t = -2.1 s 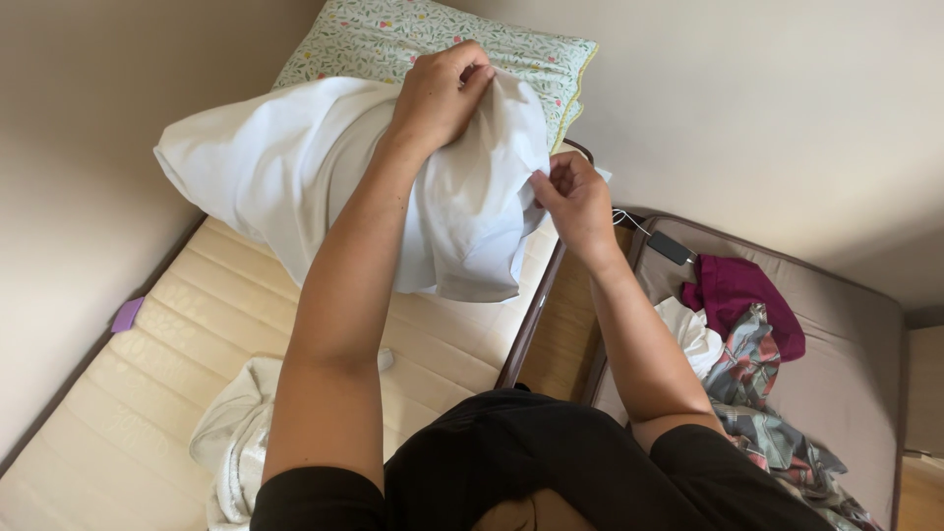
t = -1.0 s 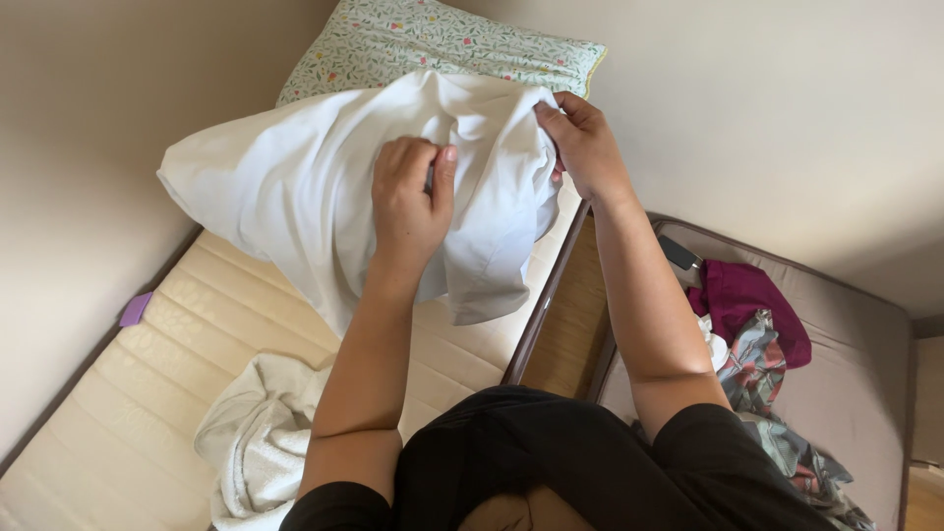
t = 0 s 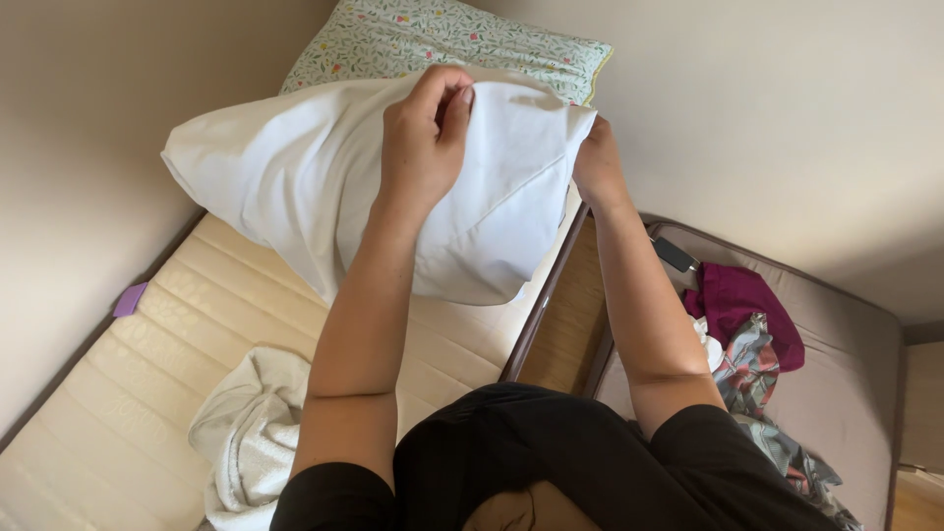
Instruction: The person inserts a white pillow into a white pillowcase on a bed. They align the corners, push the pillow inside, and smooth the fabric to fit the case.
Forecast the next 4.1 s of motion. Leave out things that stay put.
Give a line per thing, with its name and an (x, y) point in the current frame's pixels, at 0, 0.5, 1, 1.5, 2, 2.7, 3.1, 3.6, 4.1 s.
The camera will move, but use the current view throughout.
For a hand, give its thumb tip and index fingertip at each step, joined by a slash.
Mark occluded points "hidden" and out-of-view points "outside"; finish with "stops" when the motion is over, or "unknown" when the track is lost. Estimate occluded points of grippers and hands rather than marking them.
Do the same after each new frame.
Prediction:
white pillow: hidden (497, 293) (488, 295) (478, 284) (476, 290) (480, 293) (482, 296) (479, 294) (495, 302)
left hand: (462, 94)/(469, 100) (463, 83)/(469, 76) (490, 106)/(495, 111) (461, 54)/(464, 64) (481, 72)/(474, 85) (478, 75)/(474, 88) (487, 89)/(485, 77) (458, 123)/(460, 109) (437, 97)/(430, 101)
right hand: (560, 117)/(555, 120) (557, 164)/(562, 170) (544, 180)/(548, 187) (572, 182)/(577, 181) (567, 102)/(555, 102) (550, 132)/(557, 110) (550, 116)/(556, 121) (524, 148)/(534, 124) (582, 71)/(588, 73)

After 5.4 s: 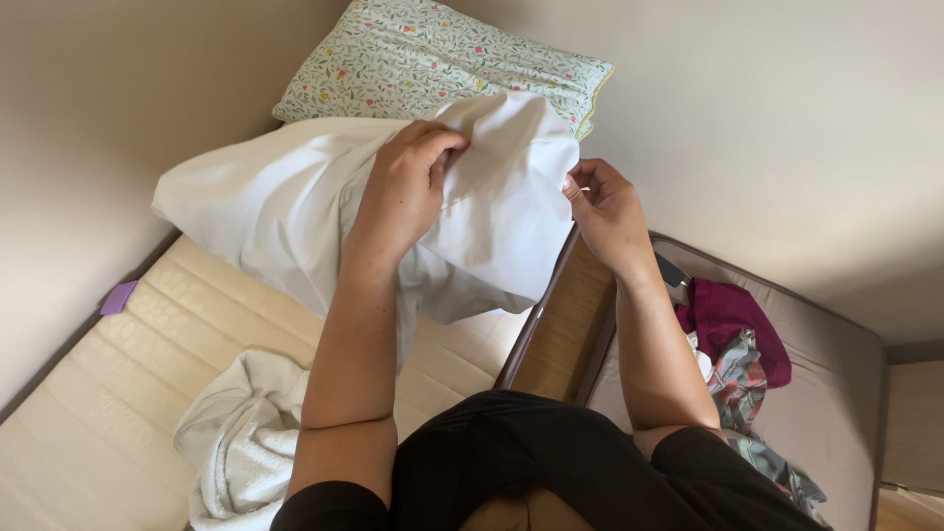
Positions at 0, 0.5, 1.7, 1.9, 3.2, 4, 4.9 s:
white pillowcase: (354, 207) (359, 207) (373, 193) (379, 189) (438, 193) (445, 180) (465, 173)
white pillow: hidden (501, 309) (493, 296) (491, 293) (483, 292) (494, 291) (430, 300)
left hand: (441, 153)/(465, 144) (489, 174)/(485, 155) (486, 138)/(485, 145) (441, 107)/(443, 107) (423, 128)/(423, 134) (412, 134)/(414, 137) (380, 122)/(390, 137)
right hand: (567, 177)/(566, 176) (573, 173)/(578, 190) (592, 137)/(588, 146) (588, 146)/(587, 150) (503, 166)/(503, 128) (535, 117)/(533, 105) (502, 129)/(504, 125)

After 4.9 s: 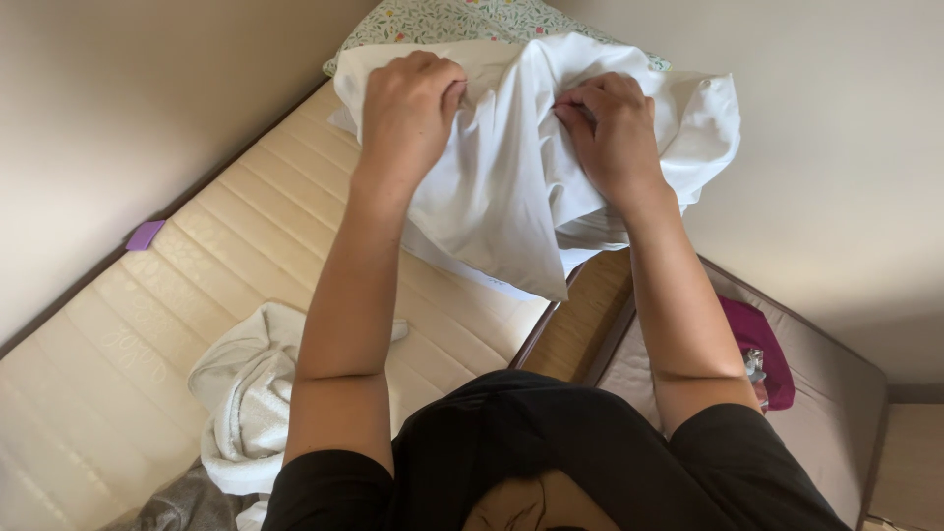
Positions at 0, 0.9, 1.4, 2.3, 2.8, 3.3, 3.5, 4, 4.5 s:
white pillowcase: (519, 148) (550, 156) (583, 152) (677, 152) (574, 189) (623, 151) (633, 144) (656, 134) (618, 128)
white pillow: (465, 268) (465, 262) (477, 246) (501, 250) (492, 276) (502, 271) (509, 266) (519, 261) (517, 256)
left hand: (446, 84)/(455, 99) (504, 99)/(494, 75) (489, 17)/(489, 23) (519, 78)/(519, 79) (502, 97)/(511, 100) (526, 146)/(532, 152) (537, 164)/(550, 144) (525, 170)/(549, 175) (539, 165)/(536, 174)
right hand: (562, 109)/(563, 106) (563, 124)/(563, 107) (607, 131)/(603, 134) (556, 129)/(566, 91) (552, 146)/(552, 133) (641, 118)/(633, 126) (647, 103)/(658, 96) (574, 140)/(593, 108) (566, 143)/(615, 81)

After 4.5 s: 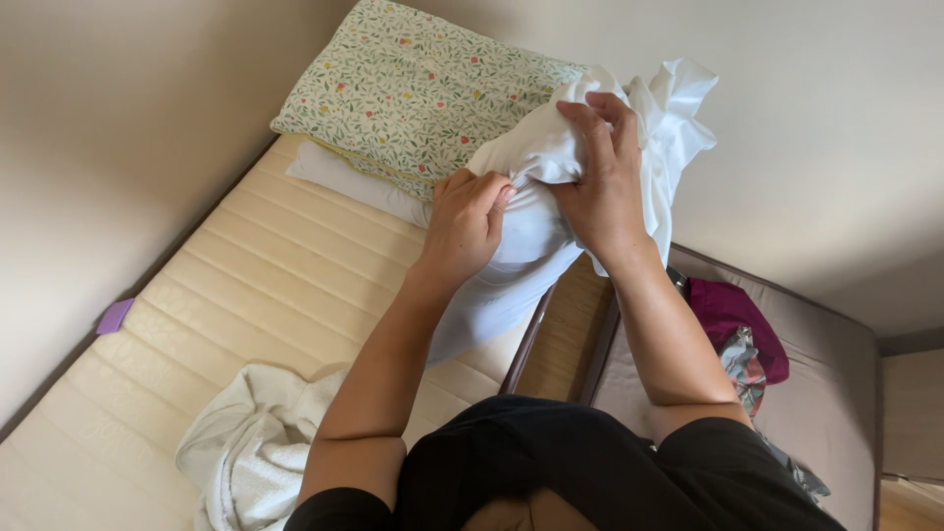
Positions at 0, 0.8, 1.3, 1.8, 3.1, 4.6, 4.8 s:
white pillowcase: (575, 148) (585, 177) (571, 153) (567, 159) (560, 181) (569, 176) (563, 171)
white pillow: (499, 283) (497, 280) (489, 280) (493, 274) (456, 285) (486, 288) (489, 291)
left hand: (506, 193)/(505, 200) (502, 174)/(503, 171) (460, 162)/(453, 175) (476, 173)/(466, 167) (441, 97)/(432, 166) (480, 184)/(476, 191) (484, 194)/(471, 182)
right hand: (528, 168)/(565, 106) (574, 118)/(569, 124) (563, 120)/(560, 118) (563, 90)/(558, 93) (527, 129)/(519, 113) (541, 113)/(545, 114) (538, 107)/(542, 108)

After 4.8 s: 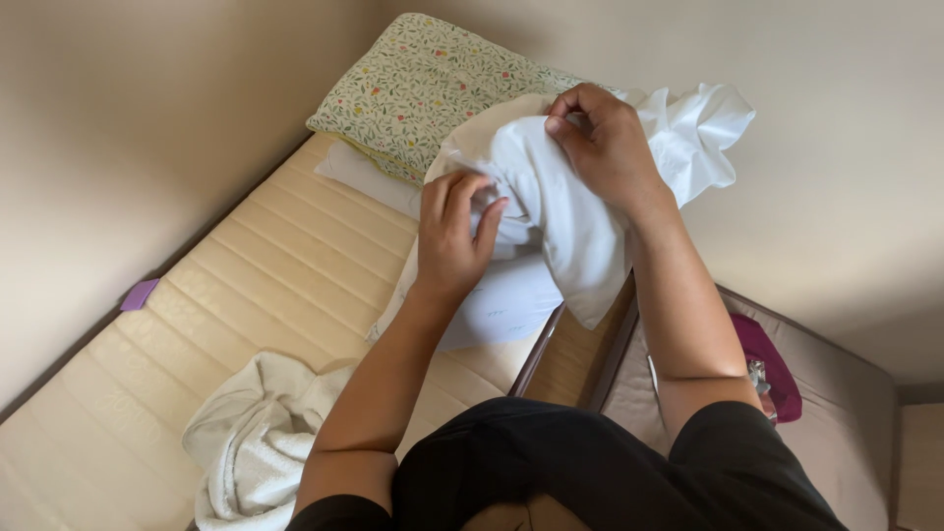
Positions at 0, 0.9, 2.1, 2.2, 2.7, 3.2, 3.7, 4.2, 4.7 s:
white pillowcase: (572, 184) (549, 201) (546, 216) (554, 210) (547, 203) (527, 220) (529, 216) (543, 203) (563, 190)
white pillow: (494, 295) (487, 300) (458, 304) (450, 311) (443, 314) (428, 318) (423, 325) (469, 329) (477, 310)
left hand: (495, 201)/(483, 189) (476, 208)/(480, 216) (445, 132)/(440, 143) (460, 138)/(451, 149) (437, 136)/(446, 143) (413, 185)/(420, 180) (392, 194)/(383, 200) (471, 220)/(477, 225) (468, 231)/(478, 237)
right hand: (552, 123)/(555, 124) (512, 144)/(514, 139) (508, 168)/(512, 170) (486, 137)/(496, 152) (508, 152)/(491, 137) (493, 158)/(484, 157) (517, 150)/(511, 148) (525, 132)/(517, 133) (556, 117)/(545, 114)

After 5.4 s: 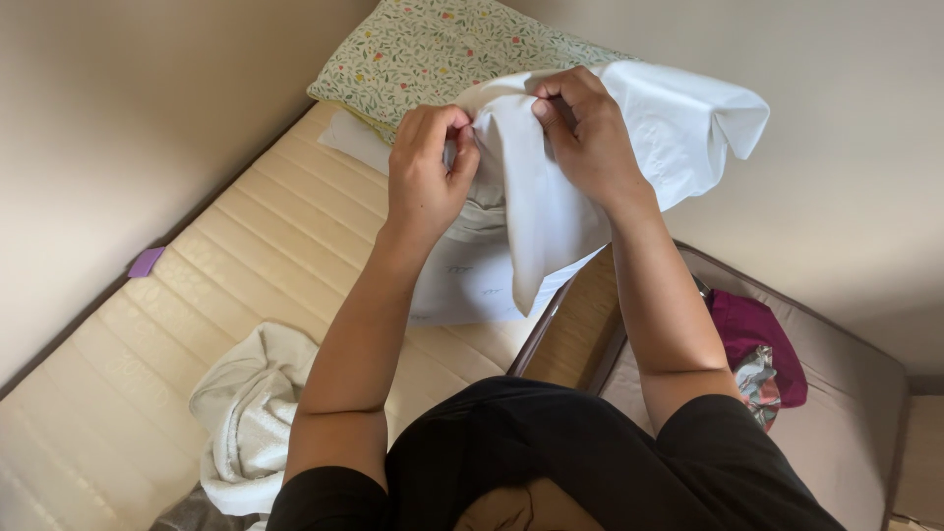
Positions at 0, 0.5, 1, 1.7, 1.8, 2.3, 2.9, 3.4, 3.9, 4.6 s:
white pillowcase: (568, 184) (567, 179) (559, 175) (601, 160) (600, 162) (557, 176) (541, 168) (594, 147) (568, 143) (566, 141)
white pillow: (469, 277) (434, 294) (457, 286) (462, 286) (468, 291) (473, 288) (472, 286) (461, 285) stops
left hand: (464, 132)/(465, 130) (422, 125)/(424, 127) (407, 125)/(409, 128) (434, 126)/(432, 124) (412, 114)/(418, 125) (418, 133)/(414, 153) (441, 141)/(443, 142) (432, 140)/(435, 132) (414, 136)/(415, 139) (422, 102)/(426, 110)
right hand: (540, 102)/(537, 100) (549, 114)/(528, 103) (475, 96)/(475, 86) (491, 124)/(492, 129) (481, 129)/(488, 139) (498, 101)/(493, 115) (489, 70)/(500, 81) (519, 149)/(487, 118) (465, 175)/(459, 171) (483, 190)/(481, 185)

